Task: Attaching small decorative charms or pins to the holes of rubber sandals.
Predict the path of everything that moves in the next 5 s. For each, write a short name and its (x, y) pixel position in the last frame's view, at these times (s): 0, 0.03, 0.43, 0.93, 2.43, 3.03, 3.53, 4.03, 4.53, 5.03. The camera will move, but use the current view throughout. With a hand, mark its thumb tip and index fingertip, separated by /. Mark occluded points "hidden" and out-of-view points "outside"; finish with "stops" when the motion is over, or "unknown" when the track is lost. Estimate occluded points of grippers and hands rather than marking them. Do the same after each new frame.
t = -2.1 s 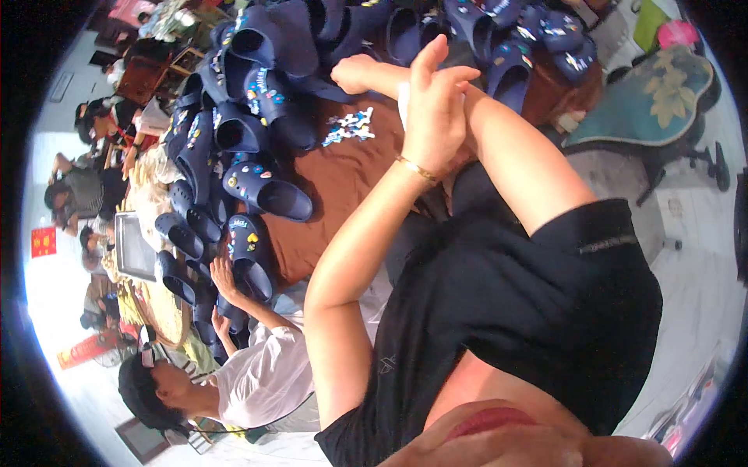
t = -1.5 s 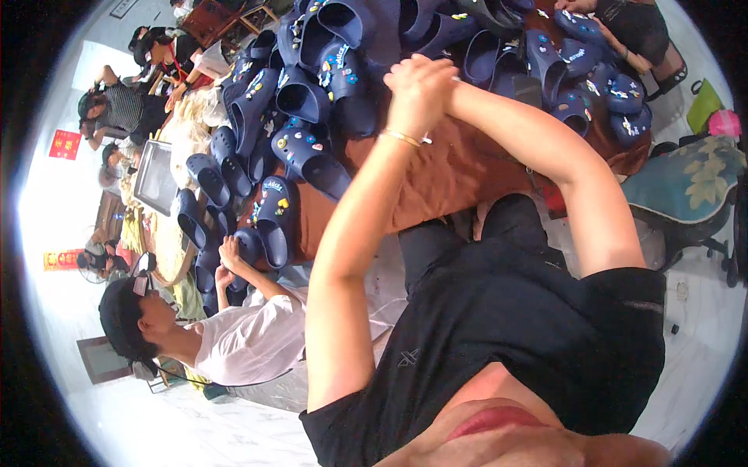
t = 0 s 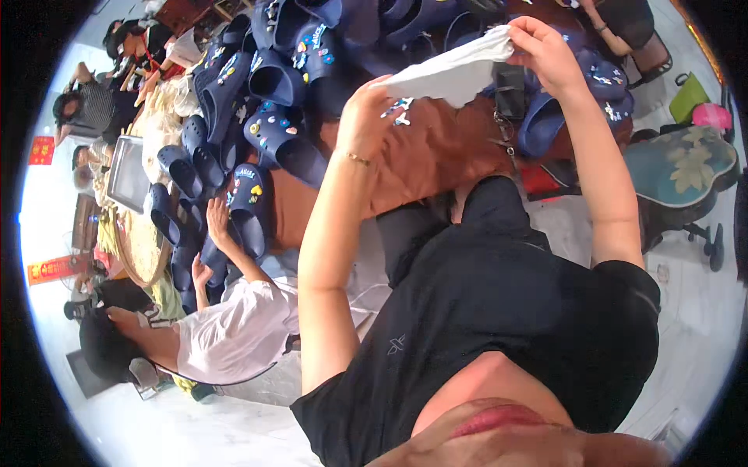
white tissue: (450, 72) (449, 71) (439, 79) (416, 102) (632, 297) hidden hidden hidden hidden hidden
left hand: (391, 93)/(393, 78) (398, 96)/(398, 81) (447, 106)/(441, 87) (410, 89)/(414, 80) (489, 109)/(495, 102) (483, 81)/(489, 75) (406, 116)/(420, 103) (353, 110)/(344, 88) (217, 220)/(255, 170) (327, 260)/(330, 251)
right hand: (506, 30)/(500, 31) (505, 31)/(497, 32) (461, 40)/(450, 41) (435, 101)/(429, 80) (627, 296)/(629, 294) (573, 461)/(569, 456) (571, 265)/(571, 267) (508, 53)/(518, 34) (362, 1)/outside (344, 9)/(351, 16)

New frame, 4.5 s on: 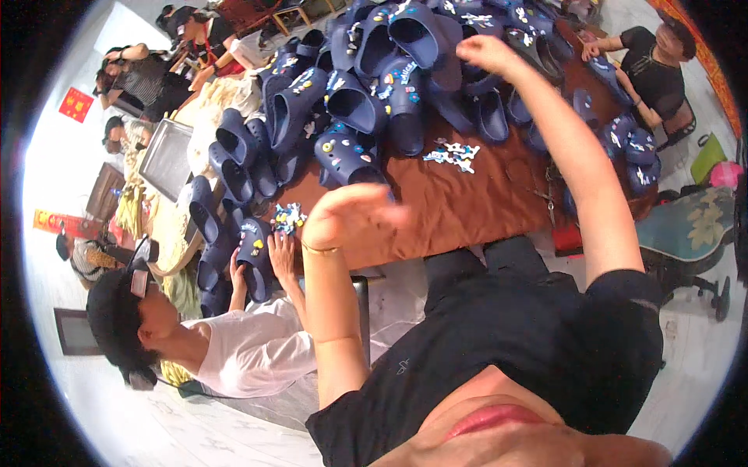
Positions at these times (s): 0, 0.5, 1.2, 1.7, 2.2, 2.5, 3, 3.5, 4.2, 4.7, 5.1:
navy rubber clog: (417, 37) (417, 41) (465, 158) (453, 220) (445, 223) (436, 214) (439, 214) (440, 215) (436, 201) (428, 208) (431, 216)
blue lettering charm: hidden hidden (438, 159) (431, 221) (423, 210) (418, 212) hidden hidden hidden (467, 140) (467, 140)
left hand: (328, 233)/(382, 194) (382, 293)/(383, 285) (427, 220)/(408, 204) (450, 234)/(412, 216) (444, 228)/(438, 218) (456, 235)/(452, 220) (462, 229)/(458, 217) (464, 230)/(461, 223) (452, 234)/(450, 234) (437, 232)/(434, 235) (444, 231)/(440, 236)
right hand: (456, 53)/(460, 46) (427, 54)/(430, 62) (530, 179)/(514, 170) (493, 226)/(497, 221) (433, 201)/(420, 192) (426, 207)/(419, 204) (418, 217)/(420, 206) (417, 214)/(423, 206) (436, 172)/(439, 172) (420, 179)/(415, 169) (432, 190)/(424, 185)

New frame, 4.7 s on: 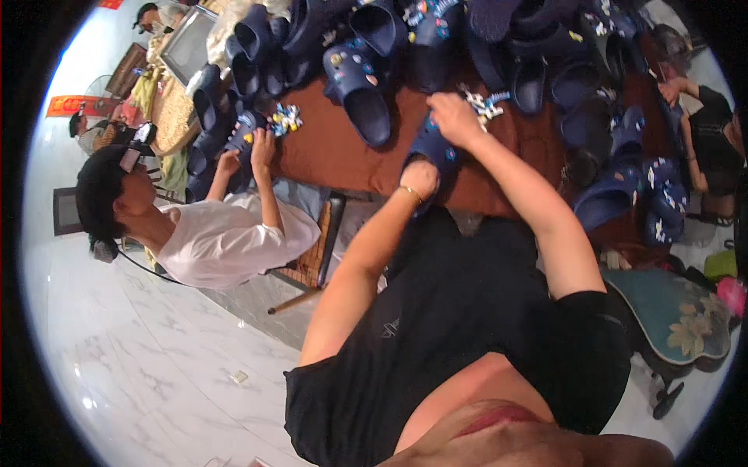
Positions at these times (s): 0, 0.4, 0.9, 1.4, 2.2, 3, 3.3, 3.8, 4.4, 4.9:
navy rubber clog: (432, 149) (433, 158) (435, 160) (437, 156) (440, 147) (436, 150) (440, 150) (437, 149) (433, 133) (440, 131)
left hand: (434, 176)/(430, 178) (441, 178)/(436, 181) (442, 179)/(436, 182) (443, 177)/(436, 180) (446, 177)/(441, 179) (438, 182)/(432, 184) (435, 179)/(431, 180) (435, 179)/(431, 182) (438, 165)/(433, 163) (444, 160)/(440, 161)
right hand: (434, 117)/(433, 105) (442, 133)/(435, 125) (442, 134)/(437, 129) (445, 135)/(435, 126) (454, 131)/(454, 121) (452, 117)/(457, 114) (476, 110)/(482, 98) (451, 145)/(451, 134) (455, 156)/(448, 135) (458, 149)/(465, 140)

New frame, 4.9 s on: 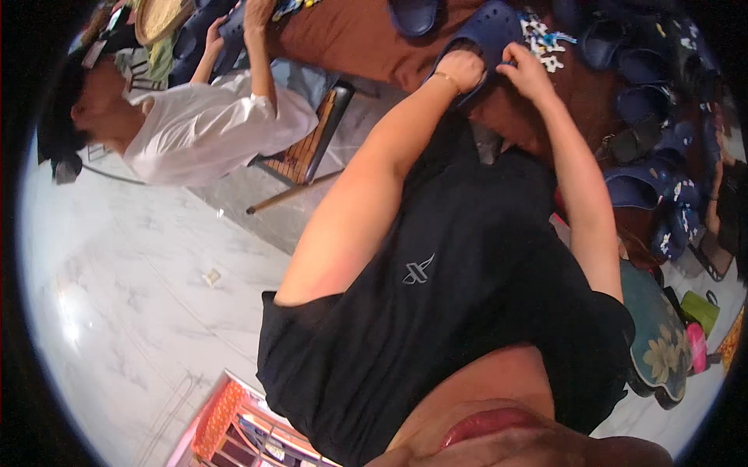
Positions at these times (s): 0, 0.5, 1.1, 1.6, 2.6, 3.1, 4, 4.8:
navy rubber clog: (482, 42) (480, 47) (472, 51) (478, 60) (481, 65) (476, 61) (476, 69) (481, 66)
white cartoon figure charm: hidden hidden (546, 61) (539, 56) (507, 55) (506, 59) hidden (515, 61)
left hand: (479, 73)/(472, 73) (475, 73)/(469, 74) (471, 76)/(469, 70) (470, 87)/(461, 86) (469, 87)/(464, 90) (459, 83)/(452, 84) (466, 90)/(461, 93) (466, 84)/(461, 86)
right hand: (500, 67)/(511, 61) (514, 63)/(524, 53) (531, 81)/(534, 76) (543, 65)/(550, 62) (510, 56)/(522, 58) (537, 37)/(541, 29) (506, 47)/(510, 43) (549, 50)/(550, 46)

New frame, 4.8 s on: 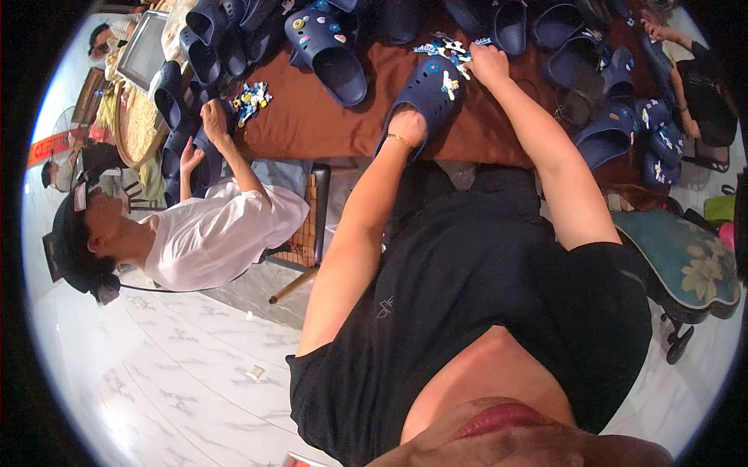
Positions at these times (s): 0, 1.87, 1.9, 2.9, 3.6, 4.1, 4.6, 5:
white and yellow charm: (464, 70) (408, 91) stops
blue flower charm: hidden hidden hidden (475, 52) (441, 114) (435, 113) stops
right hand: (475, 59)/(475, 55) (426, 92)/(416, 87) (428, 93)/(415, 87) (477, 60)/(480, 52) (444, 119)/(444, 110) (440, 112)/(447, 104) (448, 76)/(449, 74) (458, 66)/(452, 61)

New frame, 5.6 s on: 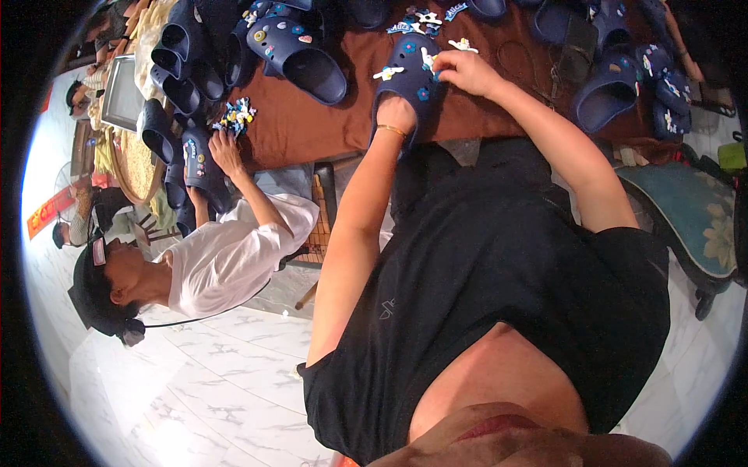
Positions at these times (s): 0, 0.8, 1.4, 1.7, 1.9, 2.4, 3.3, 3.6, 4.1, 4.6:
navy rubber clog: (408, 84) (409, 88) (401, 83) (399, 84) (398, 85) (398, 85) (407, 67) (439, 47) (445, 54) (441, 60)
white cartoon figure charm: (428, 60) (421, 60) (416, 61) (417, 62) (416, 62) (417, 63) (412, 36) (447, 17) stops
white and yellow charm: (388, 72) (387, 74) (376, 72) (376, 73) (375, 74) (376, 76) (376, 64) (405, 45) (414, 51) (412, 53)
round blue charm: (408, 48) (406, 49) (397, 48) (394, 50) (395, 49) (396, 51) (387, 29) (416, 7) (418, 12) (416, 15)
blue flower charm: (423, 93) (421, 95) (409, 93) (407, 94) (407, 94) (408, 95) (410, 76) (450, 63) (456, 62) (456, 60)
blue flower charm: (436, 76) (423, 79) (417, 81) (416, 82) (415, 81) (417, 83) (419, 60) (455, 42) stops
left hand: (407, 106)/(404, 111) (407, 109)/(405, 113) (395, 106)/(390, 108) (391, 107)/(387, 107) (391, 109)/(387, 109) (392, 110)/(389, 111) (420, 89)/(421, 68) (456, 85)/(457, 62) (472, 118)/(464, 108) (617, 343)/(648, 323)
right hand: (443, 75)/(440, 67) (432, 77)/(431, 65) (568, 68)/(571, 65) (580, 67)/(603, 68) (557, 46)/(593, 57) (558, 44)/(589, 54) (460, 130)/(464, 98) (456, 131)/(470, 96) (469, 127)/(478, 101) (472, 126)/(478, 98)

